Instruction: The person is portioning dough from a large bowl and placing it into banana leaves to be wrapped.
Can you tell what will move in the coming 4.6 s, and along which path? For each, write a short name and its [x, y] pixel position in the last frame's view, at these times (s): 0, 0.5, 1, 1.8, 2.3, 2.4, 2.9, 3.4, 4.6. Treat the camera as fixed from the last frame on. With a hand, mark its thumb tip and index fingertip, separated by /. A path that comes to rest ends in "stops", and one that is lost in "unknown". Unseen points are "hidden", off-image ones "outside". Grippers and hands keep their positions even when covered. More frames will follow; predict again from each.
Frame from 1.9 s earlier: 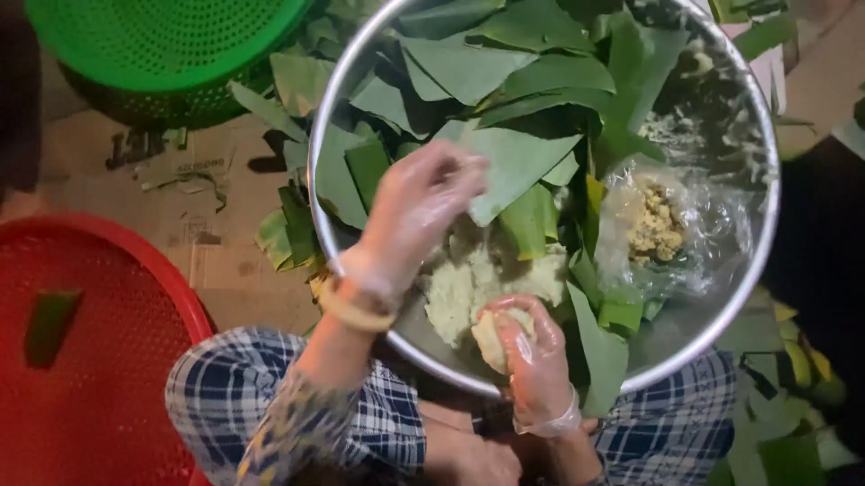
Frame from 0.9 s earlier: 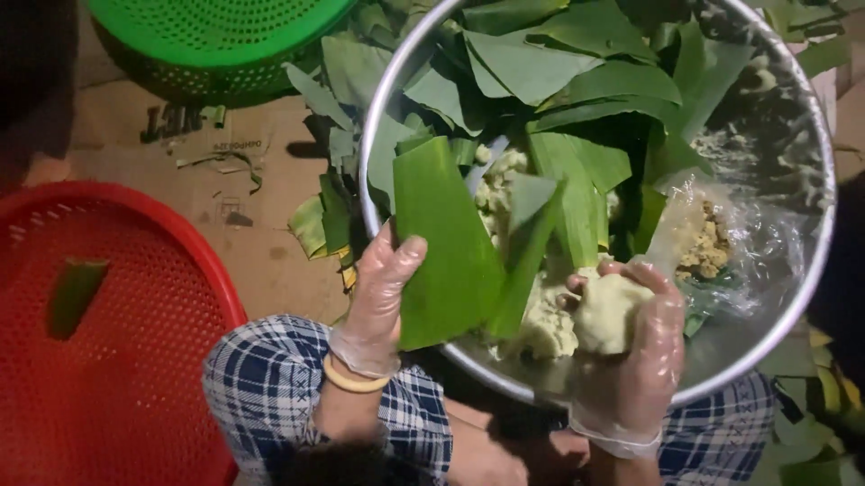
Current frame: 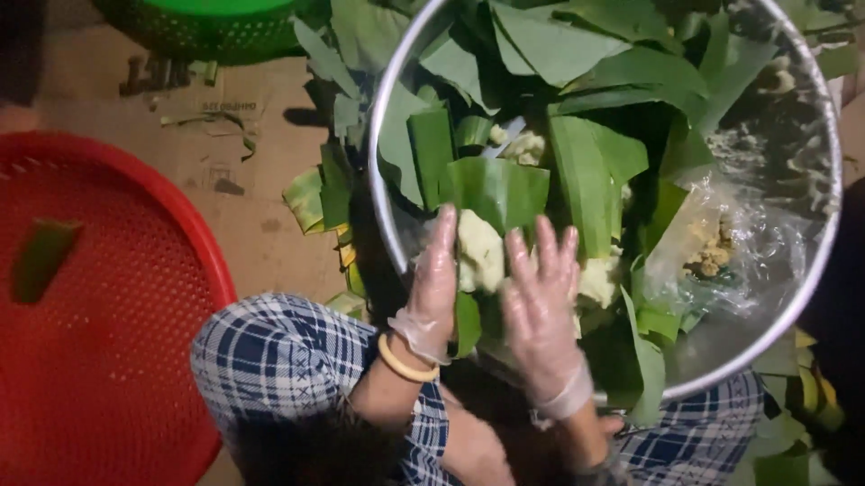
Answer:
banana leaf piece: [493, 209] [492, 236] [478, 234] [478, 260] [491, 260] [491, 259] [498, 268] [501, 258] [505, 290]
dough ball: [478, 251] [475, 253] [468, 264] [485, 261] [497, 259] [492, 264] [492, 266] [500, 264] hidden
left hand: [448, 208]/[471, 213] [459, 209]/[461, 196] [441, 209]/[469, 218] [469, 232]/[472, 246] [489, 214]/[496, 223] [463, 209]/[485, 234] [463, 214]/[473, 220] [469, 236]/[460, 213] [516, 269]/[508, 237]
right hand: [503, 284]/[509, 231] [570, 296]/[562, 289] [469, 301]/[474, 293] [475, 302]/[484, 249] [512, 279]/[503, 263] [526, 275]/[524, 268] [504, 363]/[516, 322] [516, 319]/[526, 288] [598, 333]/[603, 328]

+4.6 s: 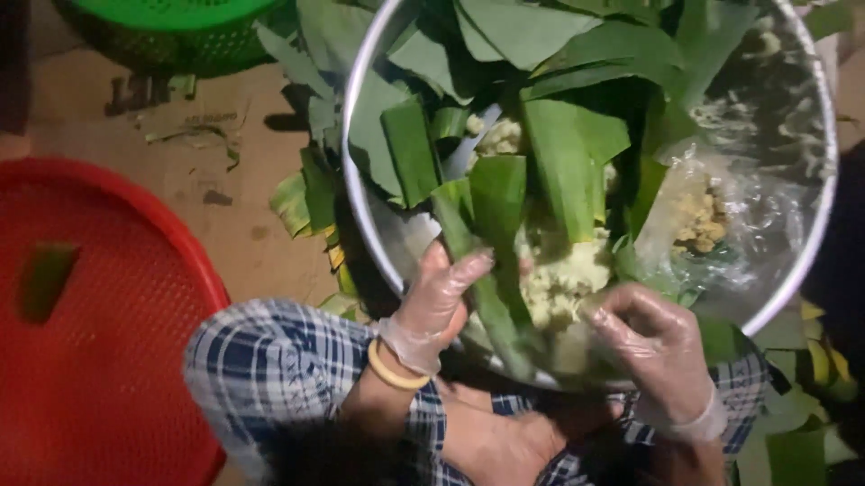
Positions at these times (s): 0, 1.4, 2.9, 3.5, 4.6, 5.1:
banana leaf piece: [487, 277] [67, 277] [82, 273] stops
dough ball: hidden hidden [501, 267] [482, 258] [520, 257] [547, 291]
left hand: [488, 254]/[482, 223] [227, 224]/[157, 241] [472, 230]/[485, 205] [488, 232]/[499, 228] [484, 242]/[521, 216] [524, 280]/[547, 234]
right hand: [576, 312]/[581, 308] [488, 326]/[512, 329] [519, 301]/[536, 219] [673, 231]/[676, 211] [562, 259]/[587, 208] [550, 286]/[542, 273]

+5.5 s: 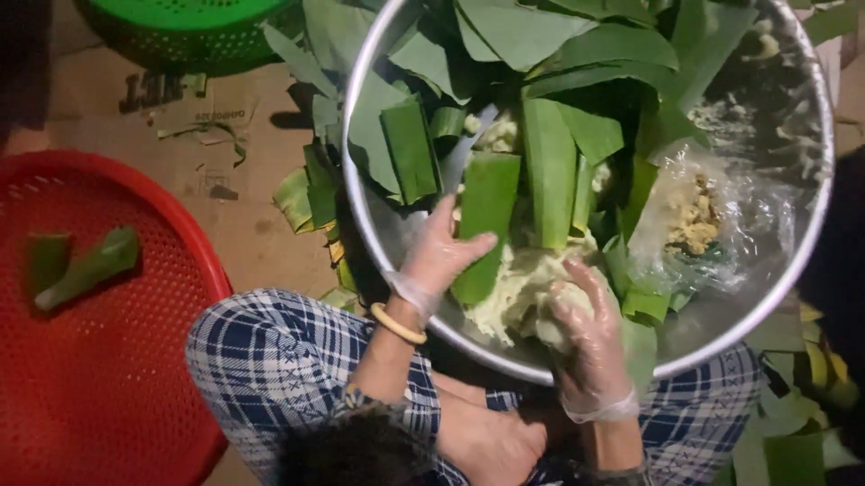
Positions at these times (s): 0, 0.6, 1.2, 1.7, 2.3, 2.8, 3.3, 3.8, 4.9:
banana leaf piece: [485, 223] [477, 248] [499, 227] [478, 248] [453, 226] [451, 226] [455, 272] [116, 267] [49, 238]
dough ball: [561, 315] [518, 285] [478, 258] [470, 262] hidden hidden hidden hidden hidden
left hand: [497, 236]/[467, 196] [435, 205]/[454, 206] [457, 226]/[470, 233] [444, 214]/[472, 208] [457, 211]/[484, 244] [439, 220]/[453, 235] [418, 211]/[445, 251] [149, 242]/[78, 224] [476, 220]/[519, 212]
right hand: [551, 298]/[562, 262] [474, 255]/[486, 205] [480, 292]/[482, 245] [477, 265]/[469, 217] [476, 279]/[493, 221] [462, 272]/[465, 239] [450, 297]/[468, 278] [454, 272]/[459, 229] [479, 249]/[478, 251]

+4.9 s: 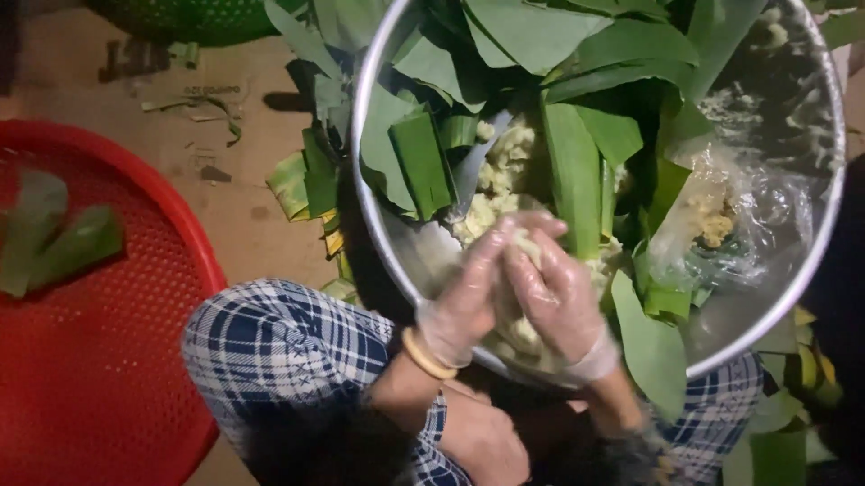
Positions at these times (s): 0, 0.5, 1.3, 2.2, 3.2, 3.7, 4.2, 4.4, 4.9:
dough ball: [522, 248] [463, 263] [502, 282] [502, 246] [491, 254] [485, 272] [485, 276] [497, 281] [550, 317]
left hand: [504, 223]/[548, 217] [466, 230]/[460, 198] [500, 241]/[497, 225] [533, 263]/[517, 210] [437, 221]/[497, 201] [456, 226]/[481, 181] [490, 249]/[494, 222] [517, 269]/[519, 224] [551, 274]/[552, 213]
right hand: [501, 253]/[499, 255] [499, 343]/[498, 347] [504, 317]/[515, 274] [707, 226]/[704, 237] [539, 260]/[578, 202] [480, 281]/[501, 203] [507, 278]/[494, 274] [514, 313]/[521, 289] [524, 316]/[527, 277]

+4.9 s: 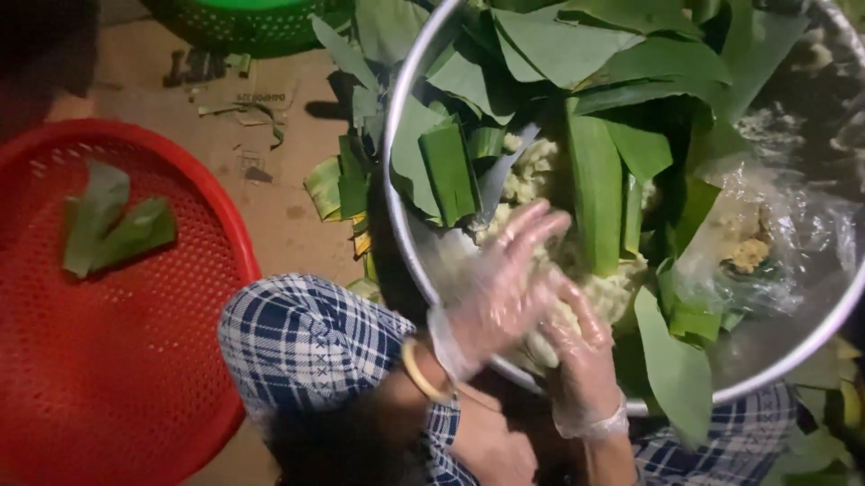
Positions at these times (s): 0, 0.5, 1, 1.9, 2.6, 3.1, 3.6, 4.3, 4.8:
dark banana leaf piece: [447, 173] [478, 181] [549, 282] [519, 239] [532, 249] [532, 288] [553, 270] [520, 248] [521, 255]
dough ball: [561, 317] [555, 345] [579, 344] hidden [501, 266] [517, 291] [533, 278] hidden hidden
left hand: [556, 266]/[561, 211] [480, 213]/[480, 201] [538, 292]/[552, 269] [488, 227]/[500, 219] [500, 225]/[522, 233] [503, 225]/[527, 240] [540, 260]/[542, 213] [536, 242]/[523, 229] [520, 246]/[509, 206]
right hand: [535, 314]/[540, 278] [563, 306]/[563, 321] [582, 303]/[577, 285] [493, 272]/[501, 210] [502, 292]/[504, 249] [525, 277]/[531, 253] [592, 308]/[603, 263] [533, 272]/[570, 258] [512, 278]/[516, 255]

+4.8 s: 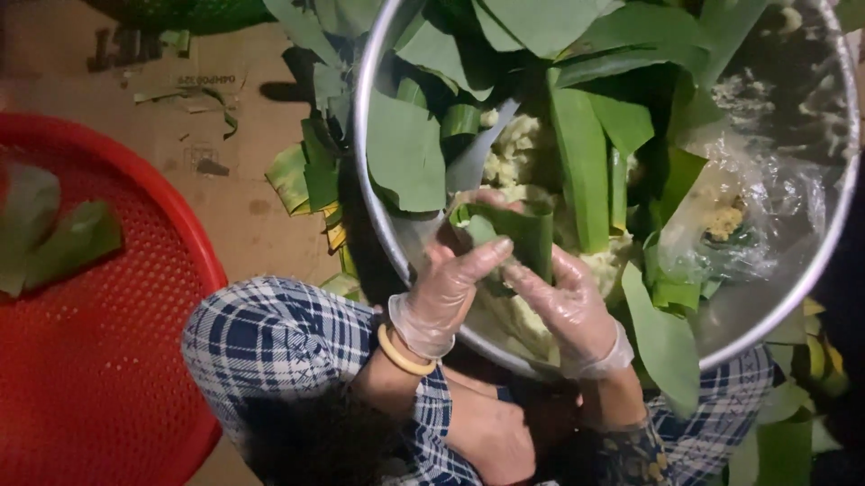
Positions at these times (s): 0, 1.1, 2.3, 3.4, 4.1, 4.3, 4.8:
dark banana leaf piece: [506, 240] [490, 255] [41, 310] [45, 319] stops
dough ball: hidden hidden hidden hidden [553, 361] [531, 258] [511, 258]
left hand: [506, 233]/[491, 190] [467, 197]/[474, 189] [53, 274]/[47, 280] [423, 280]/[390, 257] [528, 234]/[552, 206] [501, 204]/[550, 202] [504, 200]/[519, 215]
right hand: [497, 266]/[500, 241] [478, 281]/[503, 237] [501, 279]/[491, 271] [552, 350]/[546, 343] [547, 335]/[542, 361] [529, 276]/[522, 238] [586, 326]/[588, 260]

